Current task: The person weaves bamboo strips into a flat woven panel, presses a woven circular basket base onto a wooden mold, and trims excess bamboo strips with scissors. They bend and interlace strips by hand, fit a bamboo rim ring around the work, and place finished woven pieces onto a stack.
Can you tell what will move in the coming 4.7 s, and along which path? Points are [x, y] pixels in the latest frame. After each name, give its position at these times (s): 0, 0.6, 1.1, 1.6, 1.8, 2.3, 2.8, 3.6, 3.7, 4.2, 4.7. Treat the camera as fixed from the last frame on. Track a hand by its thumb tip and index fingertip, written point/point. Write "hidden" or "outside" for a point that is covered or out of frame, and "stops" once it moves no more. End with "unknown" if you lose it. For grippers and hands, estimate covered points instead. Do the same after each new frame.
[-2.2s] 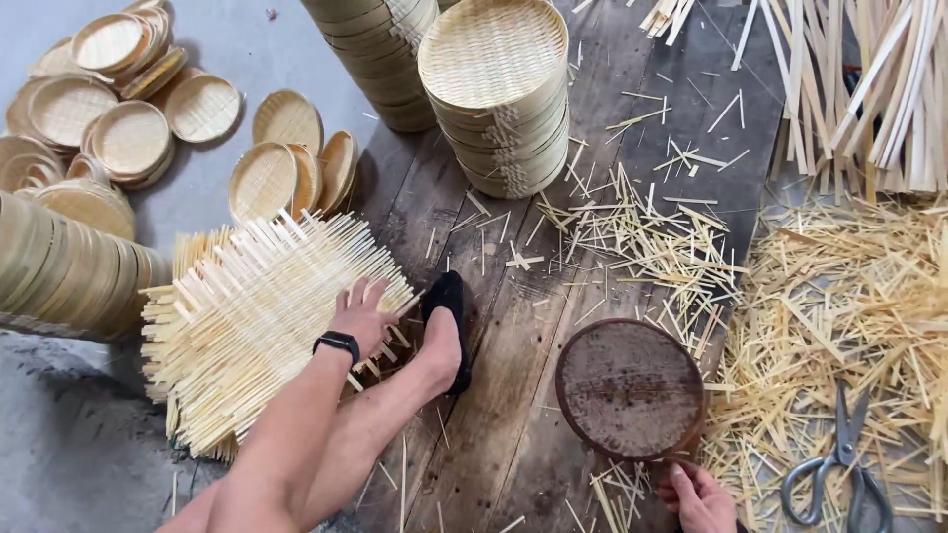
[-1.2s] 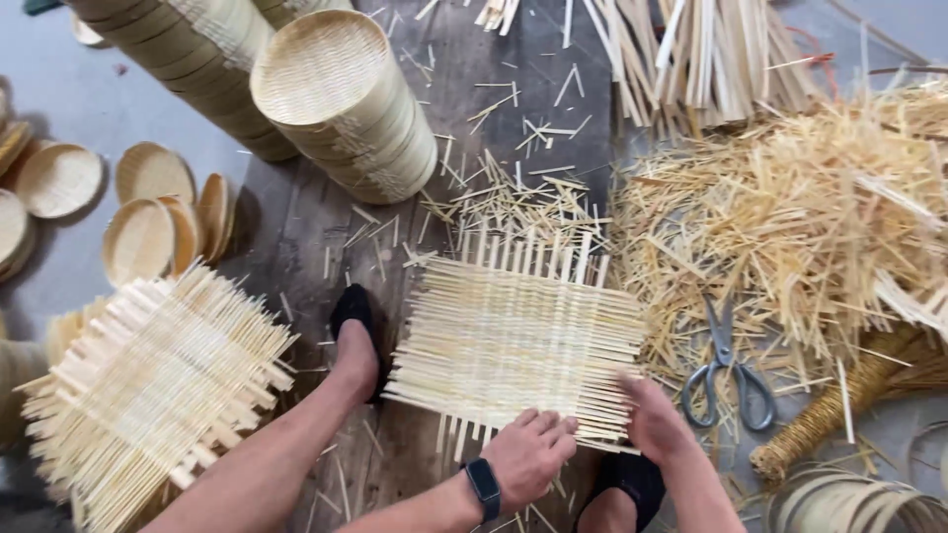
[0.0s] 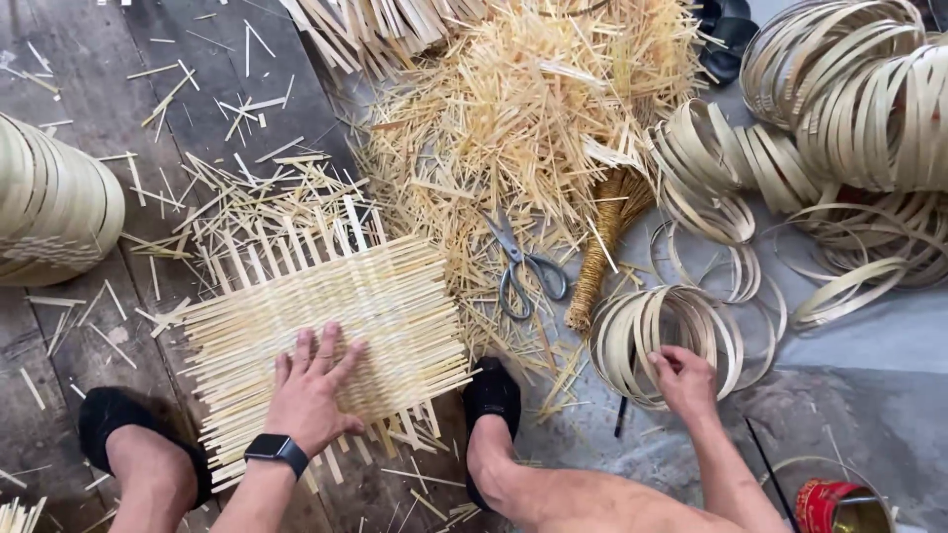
woven bamboo panel (tray base): [326, 343] [325, 340] [323, 338] [330, 339] [329, 343] [301, 376] stops
thin bamboo rim ring: [678, 343] [647, 344] [690, 311] [746, 320] [650, 326] [469, 467] [439, 386] [353, 348] [355, 345] [354, 346] [353, 352]
left hand: [362, 432]/[362, 341] [364, 428]/[363, 335] [361, 432]/[363, 336] [366, 430]/[363, 335] [377, 412]/[368, 329] [345, 314]/[393, 374] [306, 327]/[350, 336] [234, 344]/[255, 346] [253, 353]/[255, 354] [287, 376]/[277, 371] [292, 391]/[284, 383]
right hand: [653, 360]/[661, 353] [660, 315]/[671, 292] [751, 296]/[749, 294] [804, 301]/[819, 296] [709, 273]/[707, 253] [386, 389]/[370, 374] [411, 308]/[411, 283] [431, 309]/[428, 300] [419, 313]/[424, 294] [407, 310]/[411, 293] [404, 309]/[410, 301]

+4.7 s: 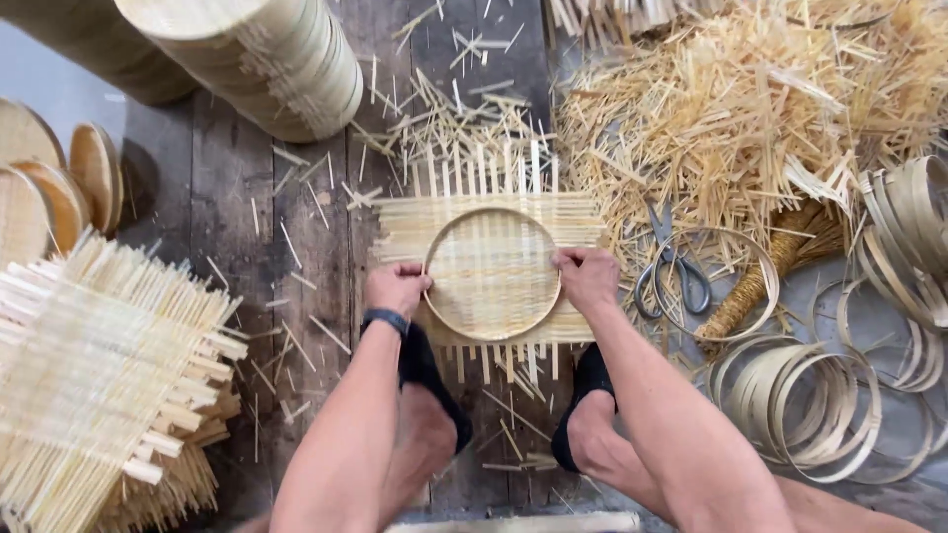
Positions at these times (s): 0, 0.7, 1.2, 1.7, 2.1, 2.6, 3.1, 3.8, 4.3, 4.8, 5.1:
woven bamboo panel (tray base): [489, 269] [489, 269] [468, 223] [472, 224] [475, 243] [523, 227] [505, 270] [527, 235] [523, 249] [520, 258] [520, 256]
round dark wooden mold: hidden hidden hidden hidden hidden hidden [482, 284] [501, 255] [502, 270] stops
thin bamboo rim ring: [492, 274] [493, 269] [483, 258] [481, 262] [479, 277] [510, 256] [482, 287] [500, 257] [502, 271] stops
grey metal scissors: [668, 262] [668, 262] [668, 262] [668, 262] [668, 262] [668, 262] [668, 262] [647, 270] [578, 303] [610, 306] [582, 284]
thin bamboo rim ring: [715, 284] [715, 284] [715, 284] [715, 284] [715, 284] [705, 315] [796, 339] stops
left hand: [428, 281]/[424, 272] [429, 277]/[421, 269] [469, 201]/[468, 193] [474, 201]/[478, 202] [474, 197]/[470, 214] [506, 274]/[506, 254] [479, 318]/[471, 300] [510, 303]/[515, 245] [524, 292]/[500, 230] [519, 300]/[512, 239] [514, 306]/[522, 245]
right hand: [555, 257]/[562, 253] [556, 253]/[562, 248] [451, 320]/[452, 260] [473, 238]/[475, 218] [496, 198]/[494, 213] [696, 339]/[700, 327] [731, 378]/[744, 365] [636, 315]/[647, 309] [573, 297]/[568, 314] [601, 319]/[623, 306] [592, 294]/[606, 289]

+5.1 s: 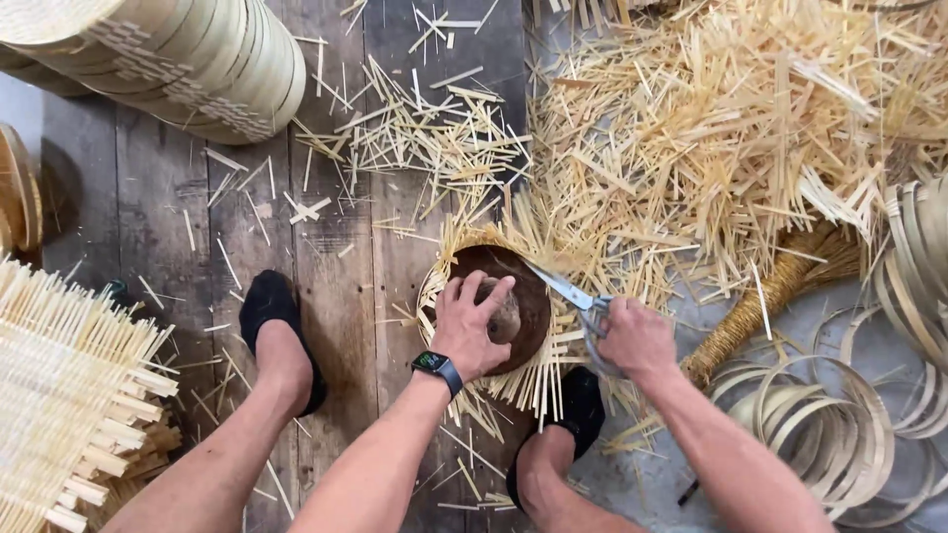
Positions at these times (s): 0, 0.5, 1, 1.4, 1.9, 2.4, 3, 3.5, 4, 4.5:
woven bamboo panel (tray base): [489, 315] [488, 317] [482, 319] [476, 322] [481, 320] [474, 318] [470, 324] [471, 318] [469, 323] [465, 323]
round dark wooden mold: [493, 309] [490, 311] [484, 314] [481, 318] [484, 318] [477, 317] [472, 324] [471, 318] [469, 323] [465, 323]
thin bamboo rim ring: [492, 311] [488, 311] [484, 314] [479, 318] [484, 319] [477, 317] [472, 324] [471, 318] [469, 323] [465, 323]
grey metal scissors: [590, 308] [580, 290] [594, 288] [546, 276] [572, 289] [561, 284] [564, 292] [556, 288] [557, 293] [578, 293]
left hand: [502, 345]/[510, 278] [475, 349]/[509, 294] [510, 305]/[429, 225] [511, 328]/[444, 248] [501, 340]/[452, 287] [503, 342]/[444, 281] [480, 361]/[471, 279] [499, 347]/[463, 277] [487, 365]/[493, 287] [497, 348]/[470, 273]
right hand: [600, 321]/[617, 314] [595, 297]/[611, 290] [590, 311]/[615, 298] [561, 296]/[583, 265] [576, 311]/[602, 288] [579, 312]/[587, 291] [582, 307]/[593, 292] [575, 310]/[583, 275] [579, 306]/[585, 289] [587, 312]/[603, 274]

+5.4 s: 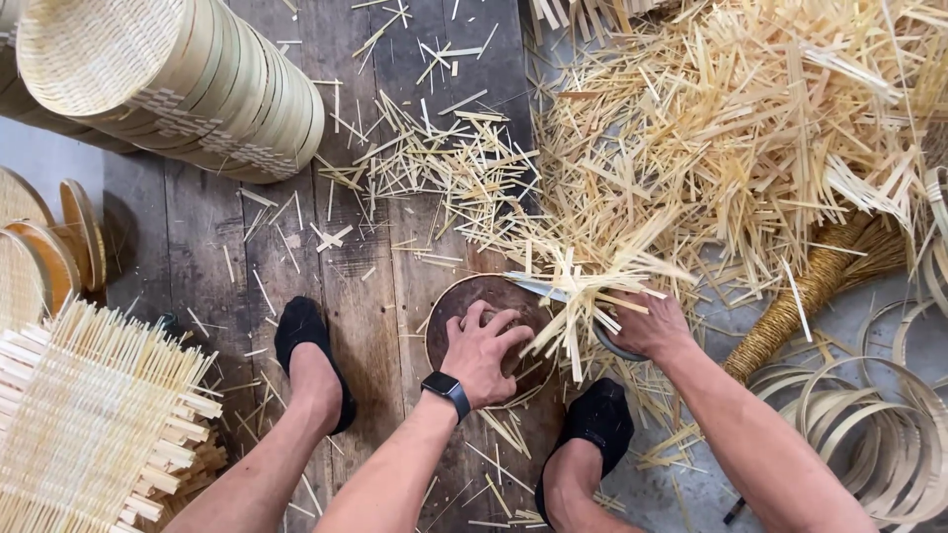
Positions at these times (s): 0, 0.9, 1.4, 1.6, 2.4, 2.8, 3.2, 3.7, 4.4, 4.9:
woven bamboo panel (tray base): [490, 341] [495, 341] [500, 337] [500, 344] [503, 356] [509, 334] [506, 333] [519, 323] [480, 323] [493, 269]
round dark wooden mold: [490, 341] [494, 341] [499, 337] [499, 344] [503, 356] [510, 331] [506, 331] [539, 333] [689, 328] [684, 327]
thin bamboo rim ring: [490, 341] [495, 341] [500, 337] [500, 344] [503, 356] [509, 334] [506, 333] [522, 324] [480, 323] [493, 269]
grey metal scissors: [585, 302] [657, 340] [680, 286] stops
left hand: [506, 382]/[529, 334] [526, 356]/[487, 298] [500, 274]/[491, 257] [524, 270]/[512, 270] [449, 331]/[444, 325] [452, 359]/[463, 358] [472, 383]/[479, 382] [502, 350]/[488, 316] [495, 308]/[459, 286] [452, 334]/[467, 307]
right hand: [609, 332]/[617, 299] [659, 360]/[677, 359] [662, 317]/[694, 312] [596, 336]/[611, 317] [562, 356]/[562, 360] [564, 368]/[556, 366] [554, 370]/[562, 359] [529, 365]/[564, 312] [659, 334]/[722, 296] [658, 337]/[716, 293]

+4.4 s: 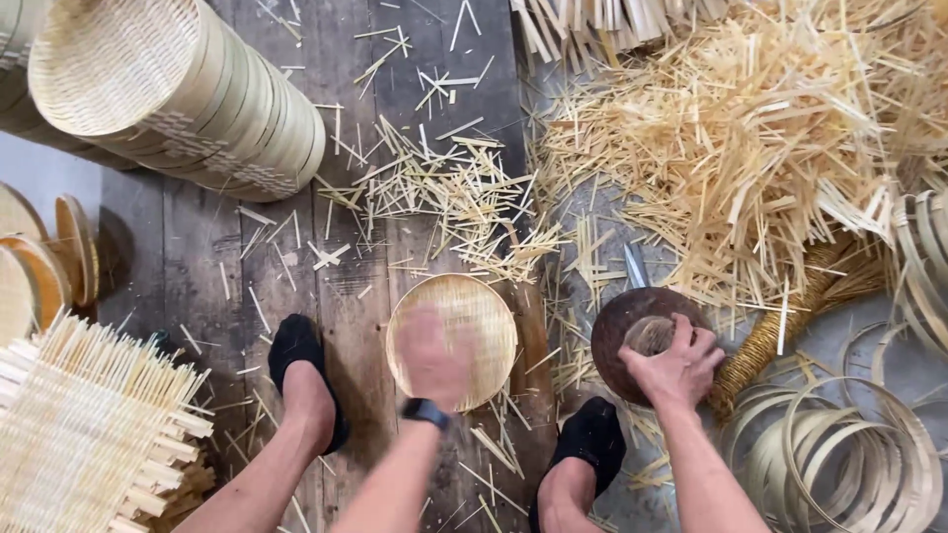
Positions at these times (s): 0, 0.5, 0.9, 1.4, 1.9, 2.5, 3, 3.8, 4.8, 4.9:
woven bamboo panel (tray base): [452, 342] [462, 290] [73, 49] [93, 67] [99, 91] stops
round dark wooden mold: [650, 345] [646, 343] [661, 345] [666, 342] [528, 379] [496, 341] [490, 339] hidden hidden hidden
thin bamboo rim ring: [452, 342] [462, 290] [73, 49] [93, 67] [99, 91] stops
woven bamboo panel: [81, 437] [81, 437] [81, 437] [81, 437] [81, 437] [23, 524] outside [455, 372] [467, 355] [467, 357]
left hand: [466, 328]/[431, 307] [423, 353]/[439, 327] [123, 148]/[140, 115] [141, 158]/[148, 125] [447, 344]/[451, 339] [180, 447]/[196, 434] [98, 403]/[101, 399] [468, 439]/[465, 353] [474, 439]/[491, 363] [472, 438]/[491, 362]
right hand: [623, 351]/[680, 314] [623, 354]/[675, 312] [634, 357]/[690, 314] [649, 356]/[698, 321] [594, 347]/[570, 327] [558, 367]/[551, 374] [569, 370]/[558, 376] [550, 377]/[549, 360] [840, 528]/[843, 522] [866, 532]/[864, 532]

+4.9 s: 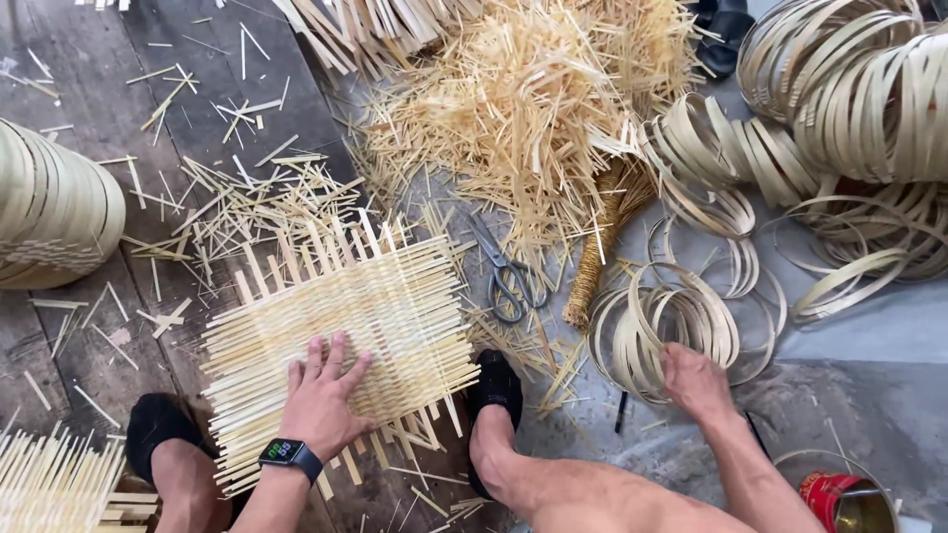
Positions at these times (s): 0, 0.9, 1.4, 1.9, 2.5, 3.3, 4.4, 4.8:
woven bamboo panel: [341, 349] [302, 394] [302, 394] [302, 394] [302, 394] [302, 394] [285, 336] [285, 307]
thin bamboo rim ring: [677, 326] [461, 433] [457, 412] [396, 365] [368, 350] [369, 358] [360, 351] [360, 345]
left hand: [376, 425]/[369, 352] [342, 341]/[369, 356] [318, 322]/[358, 372] [278, 320]/[289, 347] [280, 364]/[277, 357] [305, 386]/[292, 380] [318, 315]/[307, 304] [327, 289]/[329, 286]
right hand: [670, 351]/[671, 353] [377, 367]/[377, 344] [370, 356]/[364, 335] [444, 273]/[439, 305] [426, 311]/[427, 296] [422, 324]/[426, 310] [355, 403]/[351, 333] [342, 425]/[319, 374]

